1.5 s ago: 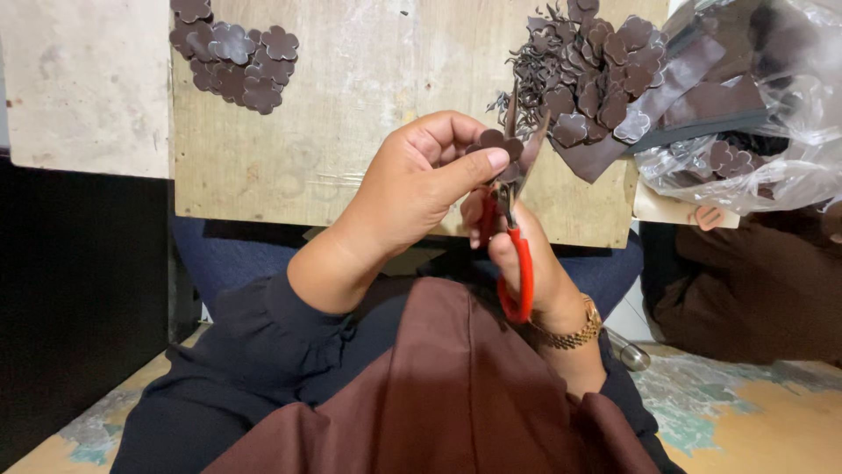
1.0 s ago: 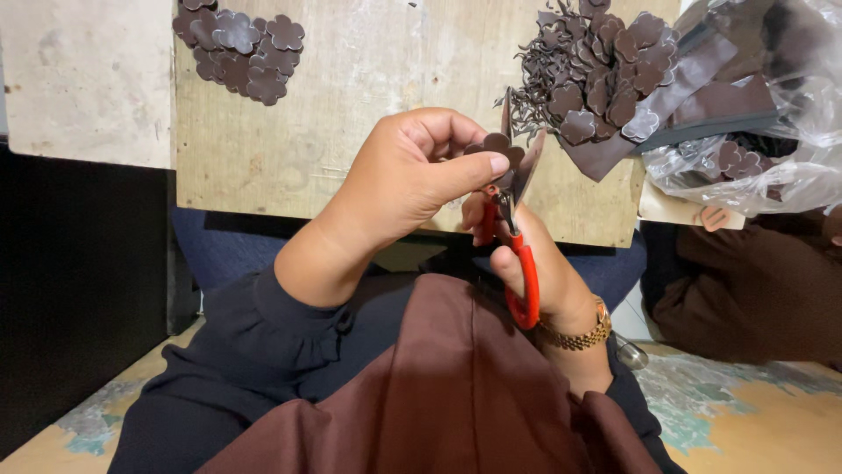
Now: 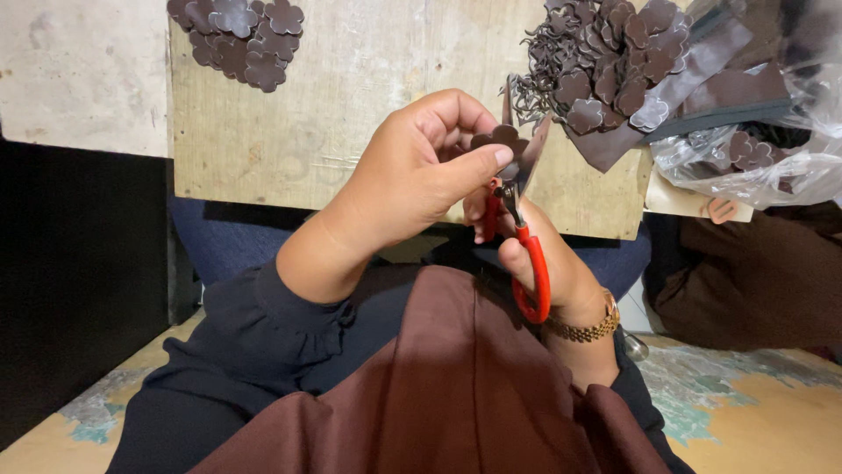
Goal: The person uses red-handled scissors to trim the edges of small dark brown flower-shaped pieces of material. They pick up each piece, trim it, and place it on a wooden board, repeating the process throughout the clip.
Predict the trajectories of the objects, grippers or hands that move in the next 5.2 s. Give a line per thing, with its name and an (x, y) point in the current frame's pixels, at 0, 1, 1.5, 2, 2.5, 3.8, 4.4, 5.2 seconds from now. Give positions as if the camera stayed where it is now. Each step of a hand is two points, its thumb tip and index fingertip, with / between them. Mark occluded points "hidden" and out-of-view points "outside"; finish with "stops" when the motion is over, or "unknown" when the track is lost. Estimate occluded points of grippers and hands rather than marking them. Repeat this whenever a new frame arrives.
red-handled scissors: (513, 205) (544, 198) (551, 189) (560, 183) (568, 179) (713, 194) (612, 147) (610, 151)
dark brown flower-shaped piece: (503, 149) (542, 159) (543, 150) (552, 144) (560, 146) (508, 139) (510, 128) hidden
left hand: (503, 152)/(499, 142) (538, 161)/(532, 157) (540, 149)/(534, 143) (551, 144)/(545, 134) (560, 138)/(554, 140) (511, 135)/(509, 129) (510, 126)/(514, 128) (455, 144)/(399, 72)
right hand: (512, 251)/(469, 212) (554, 226)/(506, 208) (562, 223)/(504, 197) (571, 208)/(518, 192) (582, 205)/(522, 187) (720, 214)/(665, 193) (578, 159)/(580, 163) (574, 155)/(574, 168)

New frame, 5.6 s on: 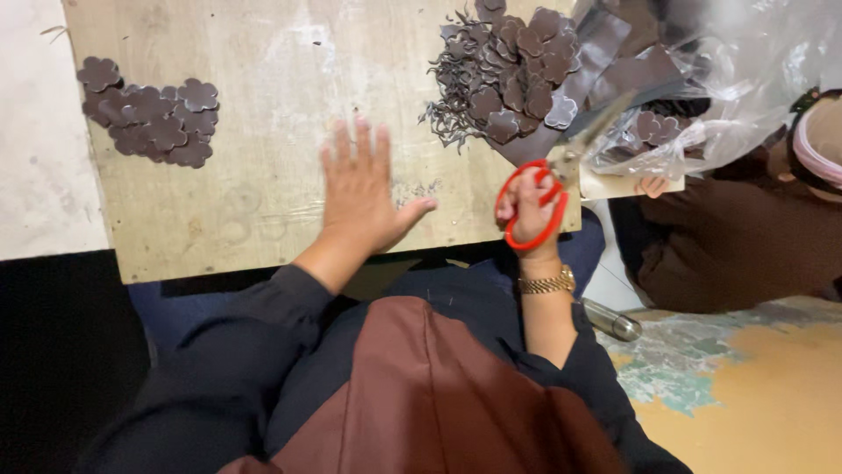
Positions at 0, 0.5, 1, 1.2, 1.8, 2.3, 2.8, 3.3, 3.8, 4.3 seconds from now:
dark brown flower-shaped piece: hidden hidden hidden hidden (468, 118) (383, 100) (383, 100) (383, 100) (385, 104) (387, 108)
pile of thin brown trimmings: (455, 82) (476, 62) (477, 42) (489, 48) (474, 66) (474, 66) (489, 68) (498, 76) (466, 86) (466, 86)
left hand: (433, 203)/(379, 121) (513, 154)/(472, 72) (521, 108)/(509, 79) (525, 110)/(517, 74) (471, 101)/(459, 107) (436, 217)/(409, 154) (518, 96)/(468, 4) (534, 90)/(510, 27) (410, 108)/(398, 73) (384, 118)/(378, 112)
right hand: (529, 173)/(525, 188) (536, 171)/(531, 183) (533, 168)/(528, 182) (528, 171)/(522, 185) (529, 167)/(526, 180) (525, 165)/(527, 175) (519, 169)/(519, 181) (515, 170)/(515, 183) (513, 166)/(513, 181) (513, 163)/(514, 176)

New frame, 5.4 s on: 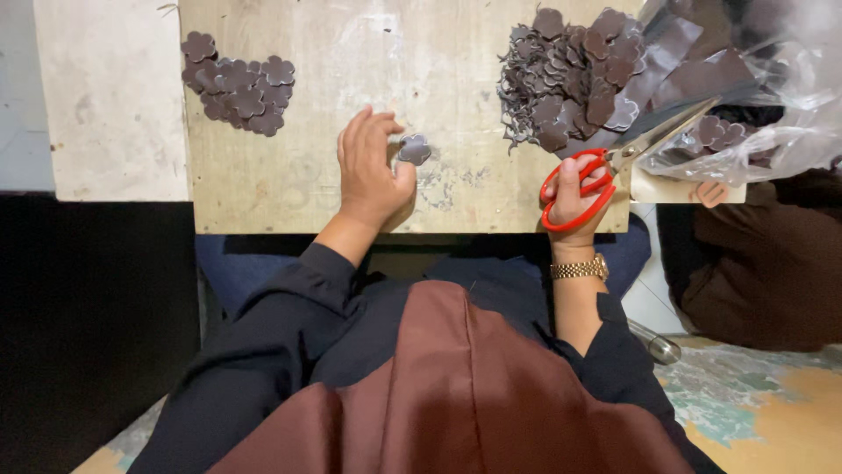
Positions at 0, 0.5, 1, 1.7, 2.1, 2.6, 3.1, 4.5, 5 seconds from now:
red-handled scissors: (616, 158) (612, 160) (567, 132) (576, 136) (543, 162) (473, 203) (452, 211) (444, 208) (441, 207)
dark brown flower-shaped piece: (413, 150) (419, 140) (459, 147) (460, 146) (439, 158) (429, 131) (439, 140) (436, 141) (430, 144)
left hand: (401, 162)/(397, 130) (425, 152)/(412, 125) (438, 142)/(470, 118) (398, 141)/(392, 118) (429, 164)/(433, 156) (415, 151)/(413, 136) (427, 160)/(416, 150) (425, 160)/(415, 159) (423, 159)/(411, 155)
right hand: (569, 158)/(570, 173) (566, 160)/(565, 176) (496, 159)/(501, 160) (481, 161)/(504, 158) (467, 191)/(488, 183) (451, 259)/(433, 217) (436, 268)/(421, 214) (446, 241)/(420, 233) (445, 241)/(427, 237)

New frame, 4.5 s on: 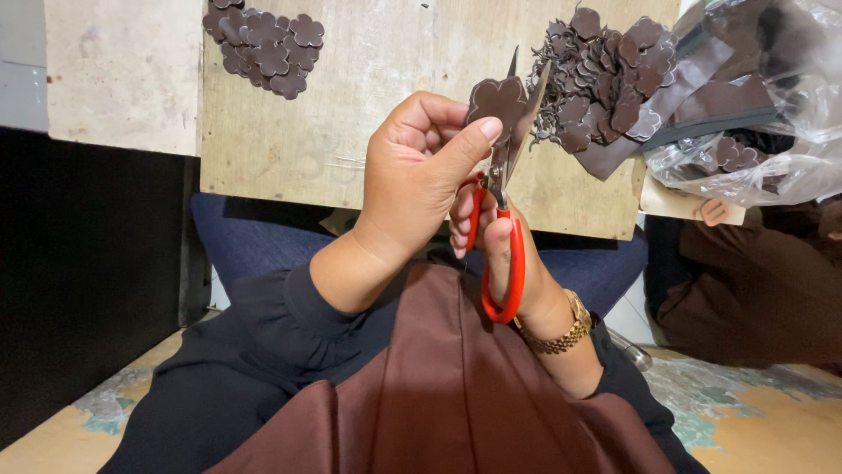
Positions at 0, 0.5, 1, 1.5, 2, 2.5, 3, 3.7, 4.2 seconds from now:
dark brown flower-shaped piece: (497, 109) (486, 113) (485, 115) (486, 122) (487, 136) (489, 142) (487, 146) (492, 161) (487, 160)
left hand: (487, 128)/(471, 126) (478, 128)/(464, 123) (476, 129)/(464, 122) (486, 134)/(477, 127) (485, 143)/(483, 142) (486, 151)/(486, 152) stops
right hand: (504, 225)/(458, 216) (500, 225)/(465, 221) (496, 225)/(465, 220) (503, 235)/(459, 201) (510, 247)/(460, 210) (521, 253)/(456, 212) (515, 236)/(462, 214) (519, 243)/(466, 221) (520, 234)/(468, 225)

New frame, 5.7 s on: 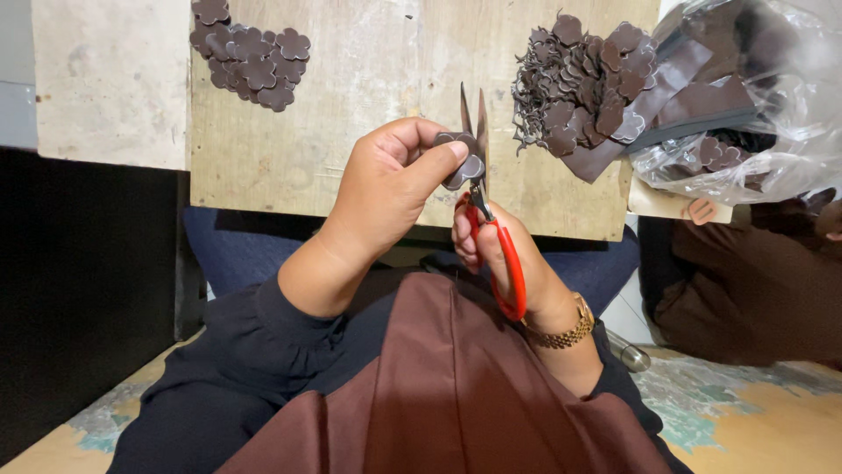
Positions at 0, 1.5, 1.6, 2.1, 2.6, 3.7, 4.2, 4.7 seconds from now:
dark brown flower-shaped piece: (459, 158) (438, 153) (438, 153) (435, 151) (436, 148) (465, 135) (456, 135) (468, 127)
left hand: (457, 147)/(463, 152) (451, 148)/(448, 152) (451, 148)/(448, 152) (452, 146)/(447, 151) (452, 144)/(447, 146) (474, 139)/(481, 143) (465, 139)/(471, 142) (473, 140)/(480, 144)
right hand: (490, 228)/(461, 236) (484, 230)/(465, 244) (483, 231)/(466, 244) (479, 231)/(468, 246) (476, 228)/(470, 245) (496, 208)/(475, 228) stops

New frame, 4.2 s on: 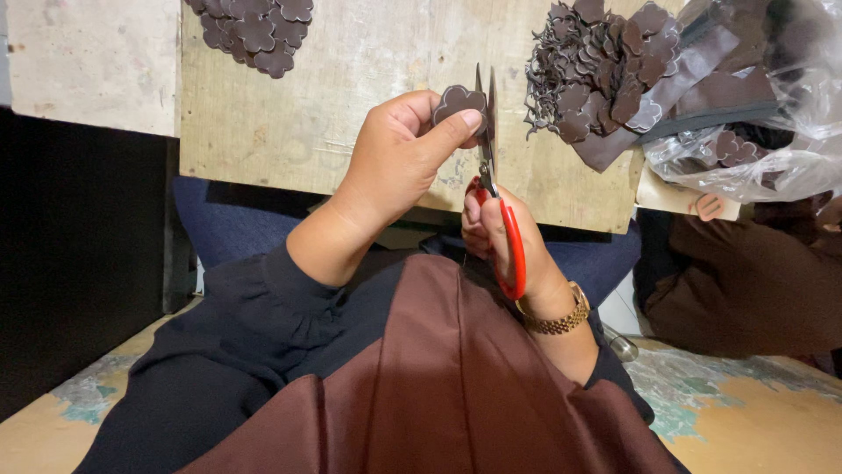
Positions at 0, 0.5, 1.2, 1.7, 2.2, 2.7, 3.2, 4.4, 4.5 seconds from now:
dark brown flower-shaped piece: (460, 112) (474, 104) (464, 108) (465, 106) (466, 117) (464, 117) (468, 125) (467, 129) (474, 134)
left hand: (470, 117)/(476, 121) (478, 118)/(485, 123) (470, 122)/(473, 131) (467, 116)/(473, 127) (468, 129)/(465, 143) (466, 128)/(463, 143) (472, 136)/(475, 142) (471, 134)/(470, 128) (476, 141)/(476, 139)
right hand: (492, 199)/(475, 219) (497, 200)/(471, 216) (494, 201)/(472, 219) (494, 204)/(472, 222) (490, 210)/(464, 221) (493, 210)/(471, 226) (492, 215)/(460, 218) (496, 214)/(457, 199) (502, 219)/(454, 208)

